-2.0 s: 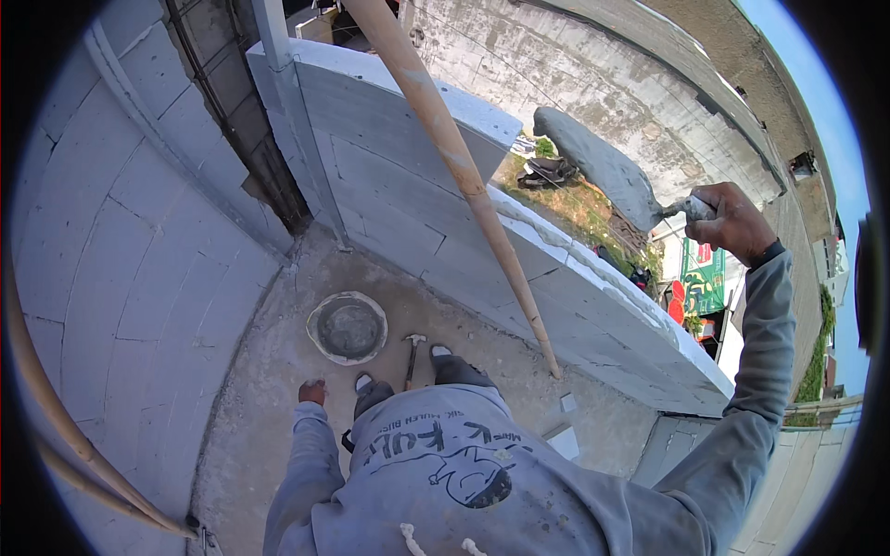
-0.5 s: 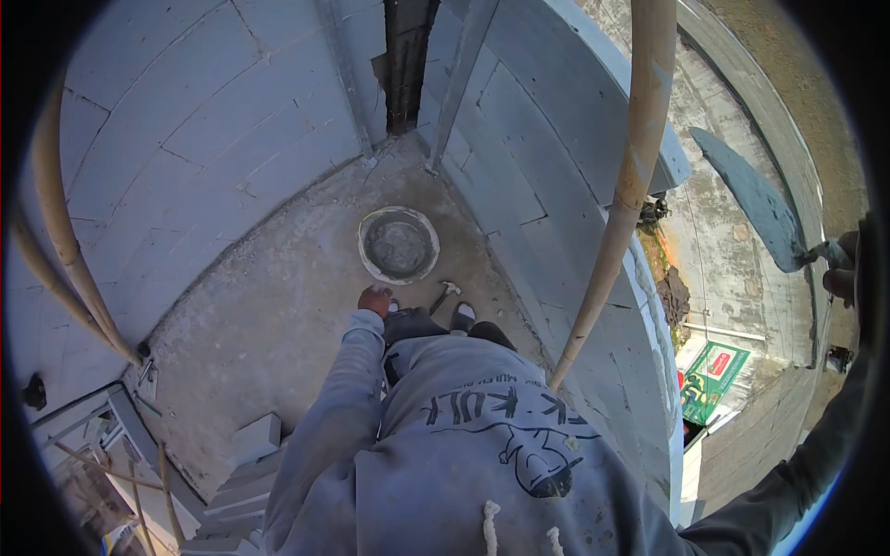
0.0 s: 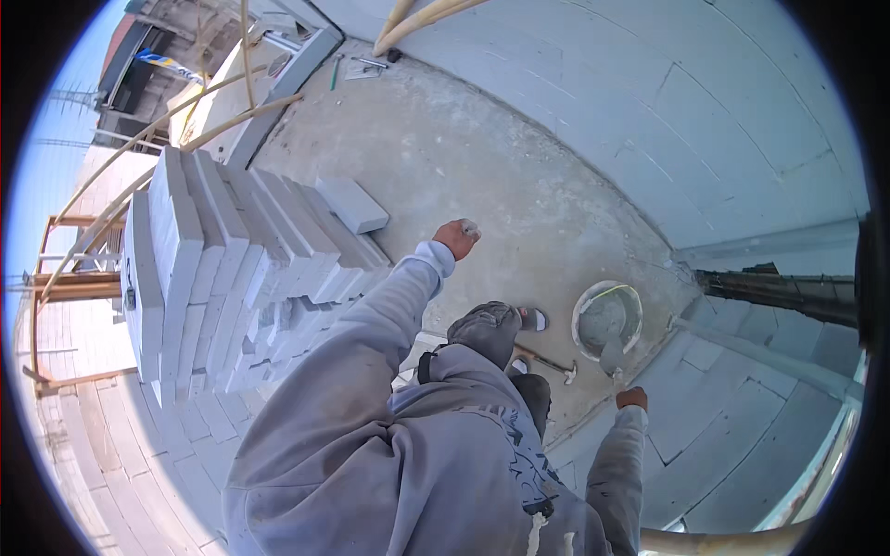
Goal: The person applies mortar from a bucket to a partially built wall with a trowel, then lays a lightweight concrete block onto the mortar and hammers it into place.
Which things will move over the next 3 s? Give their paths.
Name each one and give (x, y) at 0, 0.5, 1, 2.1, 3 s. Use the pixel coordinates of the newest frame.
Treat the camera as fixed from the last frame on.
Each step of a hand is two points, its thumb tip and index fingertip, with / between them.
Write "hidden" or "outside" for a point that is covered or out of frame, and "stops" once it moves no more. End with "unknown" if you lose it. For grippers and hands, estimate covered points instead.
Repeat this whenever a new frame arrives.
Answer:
steel trowel with wooden handle: (612, 360) (599, 314) hidden hidden hidden
large lightweight concrete block: (143, 285) (143, 285) (143, 285) (144, 292) (184, 266)
tape measure with strap: (129, 297) (129, 297) (129, 297) (115, 292) (102, 285)
left hand: (483, 238)/(479, 234) (379, 367)/(378, 367) (247, 336)/(251, 341) (152, 364)/(159, 360) (158, 370)/(169, 381)
right hand: (624, 397)/(631, 397) (577, 342)/(584, 339) (453, 184)/(460, 183) (116, 270)/(113, 260) (130, 168)/(144, 159)

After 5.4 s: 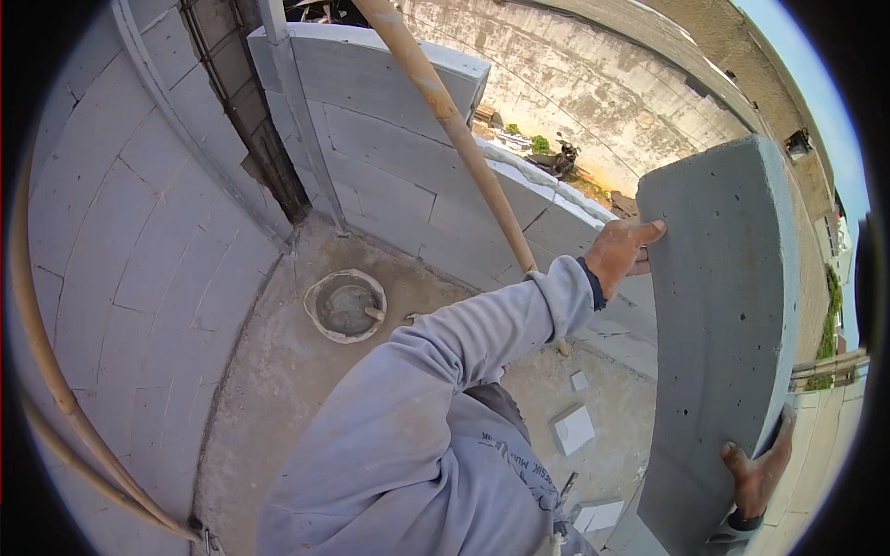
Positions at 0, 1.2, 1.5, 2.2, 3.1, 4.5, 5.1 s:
large lightweight concrete block: (716, 341) (545, 182) (533, 187) (530, 190) (505, 188) (543, 208) (529, 208)
left hand: (660, 229)/(665, 237) (559, 208)/(535, 196) (553, 206)/(528, 199) (547, 198)/(527, 195) (542, 193)/(522, 190) (442, 73)/(418, 94) (405, 74)/(390, 85)
right hand: (726, 455)/(779, 407) (630, 174)/(630, 138) (619, 180)/(622, 141) (619, 185)/(623, 144) (611, 182)/(619, 149) (736, 248)/(724, 244) (649, 275)/(658, 245)

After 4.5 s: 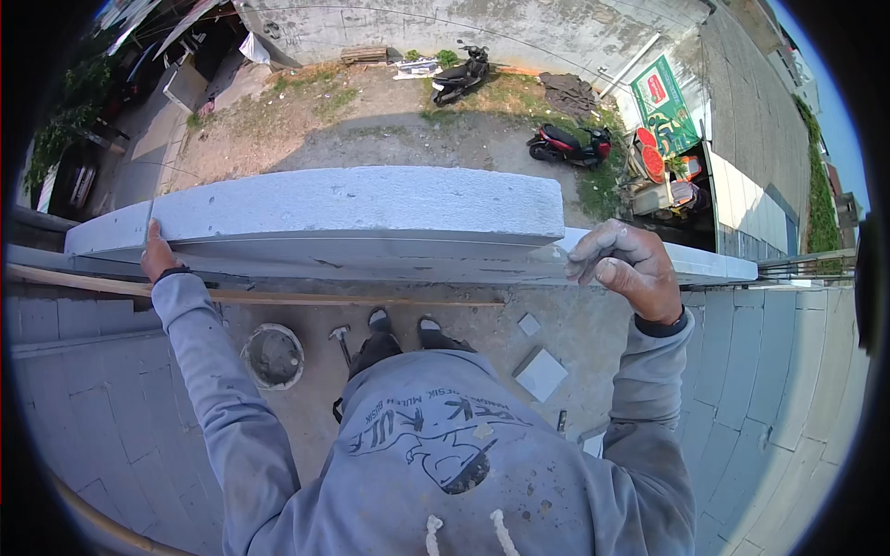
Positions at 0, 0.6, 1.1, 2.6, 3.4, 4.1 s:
large lightweight concrete block: (369, 211) (360, 214) (353, 214) (347, 165) (468, 151) (468, 151)
left hand: (153, 214)/(163, 230) (145, 221)/(150, 226) (143, 223)/(150, 229) (172, 235)/(160, 220) (301, 458)/(302, 455) (317, 454)/(313, 451)
right hand: (589, 269)/(571, 248) (504, 268)/(513, 216) (495, 263)/(516, 215) (443, 476)/(446, 483) (437, 393)/(440, 392) (376, 361)/(383, 357)

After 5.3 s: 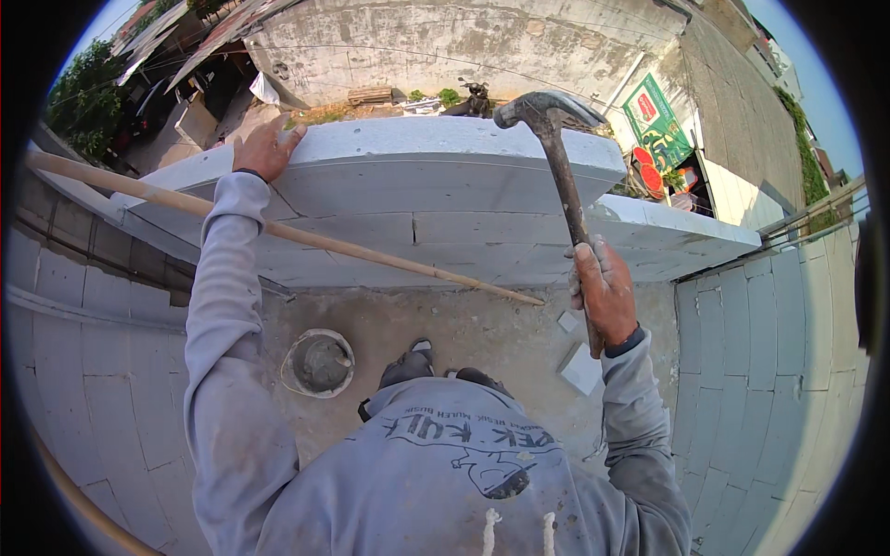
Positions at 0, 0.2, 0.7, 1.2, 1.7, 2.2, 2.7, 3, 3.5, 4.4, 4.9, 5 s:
large lightweight concrete block: (438, 160) (449, 165) (445, 174) (447, 172) (443, 173) (444, 171) (449, 171) (440, 173) (430, 174) (426, 173) (443, 170) (448, 171)
claw hammer: (567, 195) (597, 171) (665, 160) (699, 223) (673, 282) (680, 269) (623, 258) (662, 263) (636, 91) (594, 178) (665, 280) (658, 270)
left hand: (301, 133)/(284, 121) (299, 138)/(284, 126) (291, 141)/(280, 134) (284, 142)/(276, 135) (265, 145)/(256, 144) (266, 145)/(262, 144) (270, 144)/(267, 143) (276, 140)/(272, 141) (284, 138)/(278, 136) (287, 137)/(280, 137) (277, 143)/(273, 141) (278, 143)/(275, 140)
right hand: (578, 253)/(573, 264) (611, 226)/(602, 237) (674, 214)/(660, 231) (682, 269)/(662, 275) (672, 291)/(658, 292) (682, 282)/(666, 286) (625, 272)/(608, 288) (659, 286)/(640, 294) (656, 169)/(636, 178) (611, 229)/(606, 249) (676, 285)/(660, 287) (662, 273)/(646, 276)

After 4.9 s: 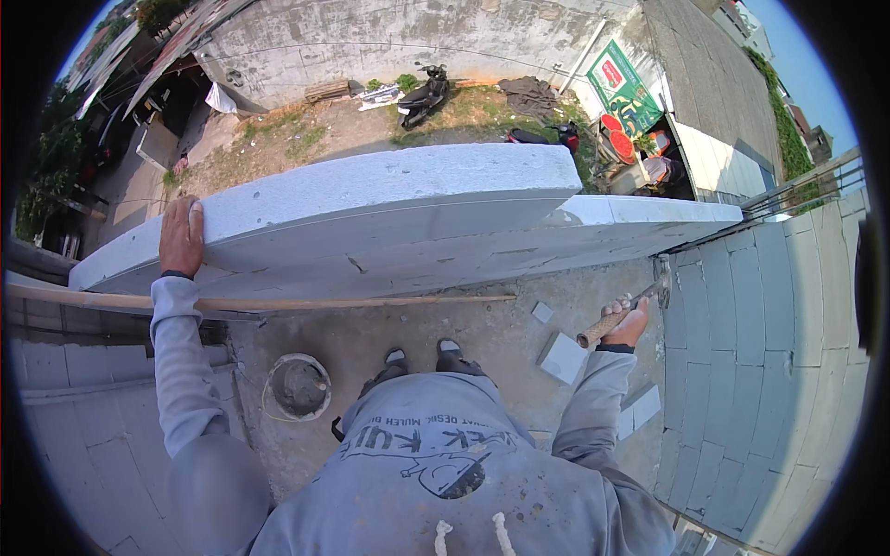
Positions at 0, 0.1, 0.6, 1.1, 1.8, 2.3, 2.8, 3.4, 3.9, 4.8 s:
large lightweight concrete block: (375, 199) (381, 198) (373, 200) (362, 203) (345, 211) (358, 202) (358, 202) (358, 202) (396, 194) (322, 174)
claw hammer: (633, 303) (622, 292) (619, 274) (628, 292) (488, 187) (342, 158) (253, 196) (394, 289) (505, 378) (517, 401)
left hand: (196, 207)/(195, 202) (198, 205)/(196, 199) (195, 205)/(194, 200) (200, 202)/(197, 199) (212, 197)/(204, 192) (151, 226)/(149, 217) (148, 234)/(151, 228) (149, 229)/(148, 225) (196, 213)/(191, 197) (416, 423)/(405, 414)
right hand: (649, 296)/(630, 299) (633, 282)/(615, 287) (623, 271)/(607, 282) (627, 289)/(608, 300) (457, 256)/(480, 255) (291, 242)/(321, 241) (209, 248)/(230, 229) (380, 337)/(397, 321) (510, 409)/(514, 407) (526, 452)/(531, 451)

